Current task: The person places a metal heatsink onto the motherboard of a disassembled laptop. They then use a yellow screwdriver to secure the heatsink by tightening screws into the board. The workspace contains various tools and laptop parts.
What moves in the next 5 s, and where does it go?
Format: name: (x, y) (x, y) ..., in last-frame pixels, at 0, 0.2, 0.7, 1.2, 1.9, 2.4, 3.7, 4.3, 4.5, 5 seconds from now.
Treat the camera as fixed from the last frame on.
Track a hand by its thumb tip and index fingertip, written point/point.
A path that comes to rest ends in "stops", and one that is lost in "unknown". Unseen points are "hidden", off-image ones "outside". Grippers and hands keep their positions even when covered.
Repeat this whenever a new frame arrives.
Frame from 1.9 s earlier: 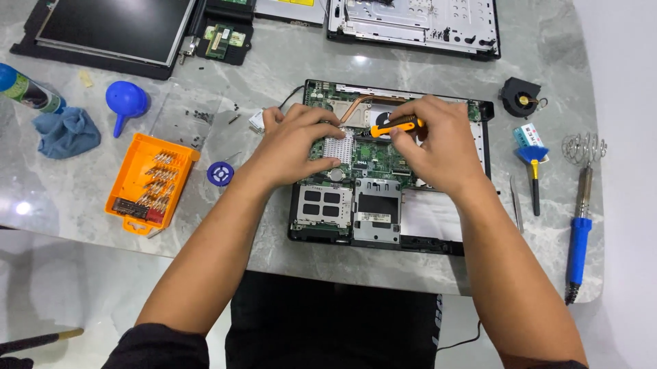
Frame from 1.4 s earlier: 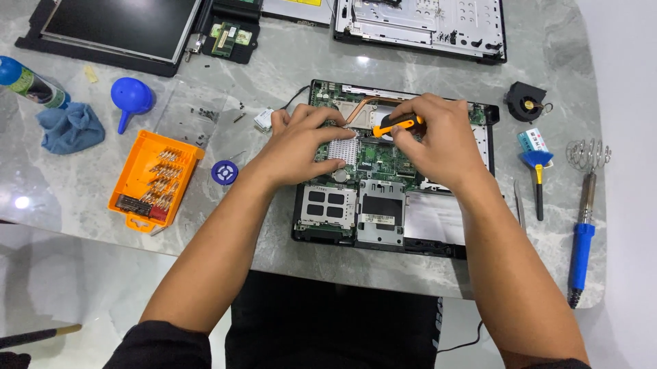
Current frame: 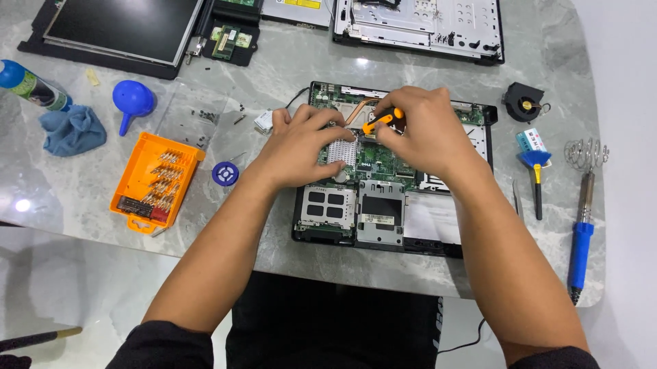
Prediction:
yellow and black screwdriver: (382, 120) (388, 113) (390, 119) (385, 120) (392, 113) (389, 114) (366, 120) stops
right hand: (377, 125)/(374, 112) (385, 118)/(382, 102) (386, 113)/(392, 105) (378, 117)/(386, 109) (379, 101)/(396, 99) (379, 105)/(392, 99) (359, 109)/(362, 90) (362, 114)/(367, 99) (359, 114)/(358, 101) (371, 108)/(362, 98)

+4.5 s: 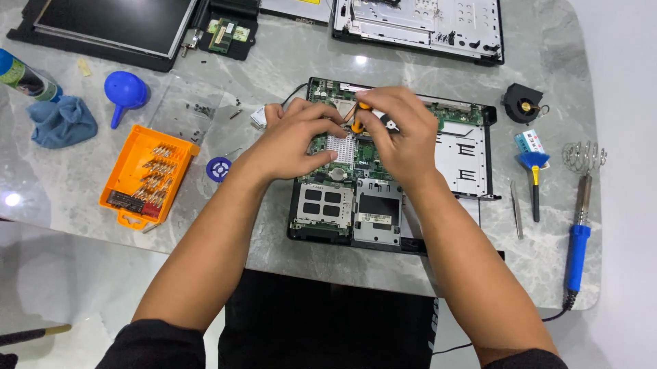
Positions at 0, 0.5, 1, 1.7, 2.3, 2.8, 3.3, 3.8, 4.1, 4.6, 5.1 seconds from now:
right hand: (357, 110)/(356, 96) (369, 103)/(360, 94) (356, 116)/(368, 99) (366, 104)/(357, 89) (359, 112)/(362, 93) (360, 110)/(361, 95) (361, 110)/(366, 92) (362, 112)/(363, 92) (362, 110)/(364, 89) (365, 113)/(366, 91) (369, 109)/(375, 89)

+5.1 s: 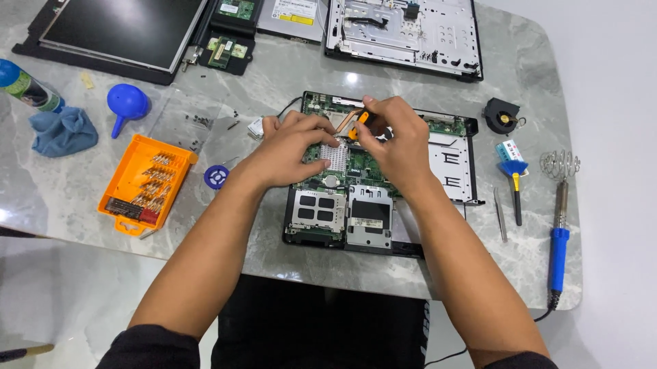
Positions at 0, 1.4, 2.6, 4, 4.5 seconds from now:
yellow and black screwdriver: (359, 125) (356, 124) (381, 111) (401, 116) (399, 119)
left hand: (326, 165)/(333, 151) (325, 160)/(331, 143) (221, 99)/(220, 97) (349, 135)/(343, 111) (346, 133)/(342, 110)
right hand: (359, 120)/(365, 101) (352, 130)/(357, 101) (375, 118)/(393, 88) (391, 125)/(430, 101) (389, 126)/(424, 105)

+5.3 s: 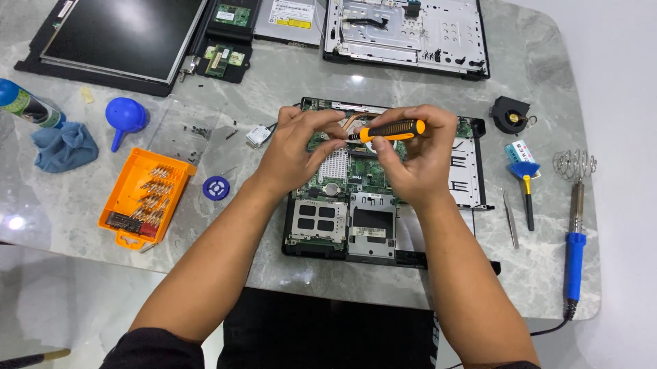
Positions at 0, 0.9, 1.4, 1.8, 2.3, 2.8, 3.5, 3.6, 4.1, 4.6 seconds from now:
yellow and black screwdriver: (391, 130) (350, 149) (341, 154) (339, 155) (320, 162) stops
left hand: (344, 140)/(344, 115) (316, 176)/(324, 148) stops
right hand: (378, 136)/(409, 113) (340, 159)/(354, 128) (336, 168)/(342, 136) (333, 166)/(339, 136) (320, 167)/(312, 141) (319, 156)/(321, 142) (327, 154)/(321, 149) (322, 156)/(323, 147) stops

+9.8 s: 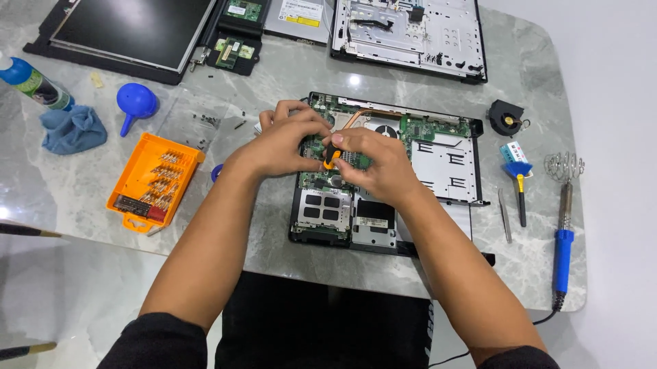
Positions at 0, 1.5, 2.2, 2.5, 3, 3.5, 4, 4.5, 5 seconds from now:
yellow and black screwdriver: (333, 155) (456, 99) (456, 101) (456, 100) (533, 146) (491, 193) (486, 186) (514, 174) (529, 144)
laptop base with green motherboard: (387, 173) (387, 173) (387, 173) (387, 173) (387, 173) (387, 173) (389, 176) (399, 165) (403, 142)
left hand: (323, 170)/(328, 146) (326, 181)/(334, 139) (322, 177)/(333, 135) (321, 132)/(328, 119) (306, 106)/(297, 114) (309, 126)/(302, 107) (308, 123)/(308, 110) (316, 102)/(312, 74) (312, 93)/(297, 56)
right hand: (332, 157)/(333, 145) (465, 97)/(492, 83) (465, 97)/(489, 82) (469, 102)/(489, 83) (522, 157)/(538, 132) (480, 193)/(488, 179) (478, 184)/(484, 169) (502, 171)/(519, 160) (508, 140)/(529, 129)

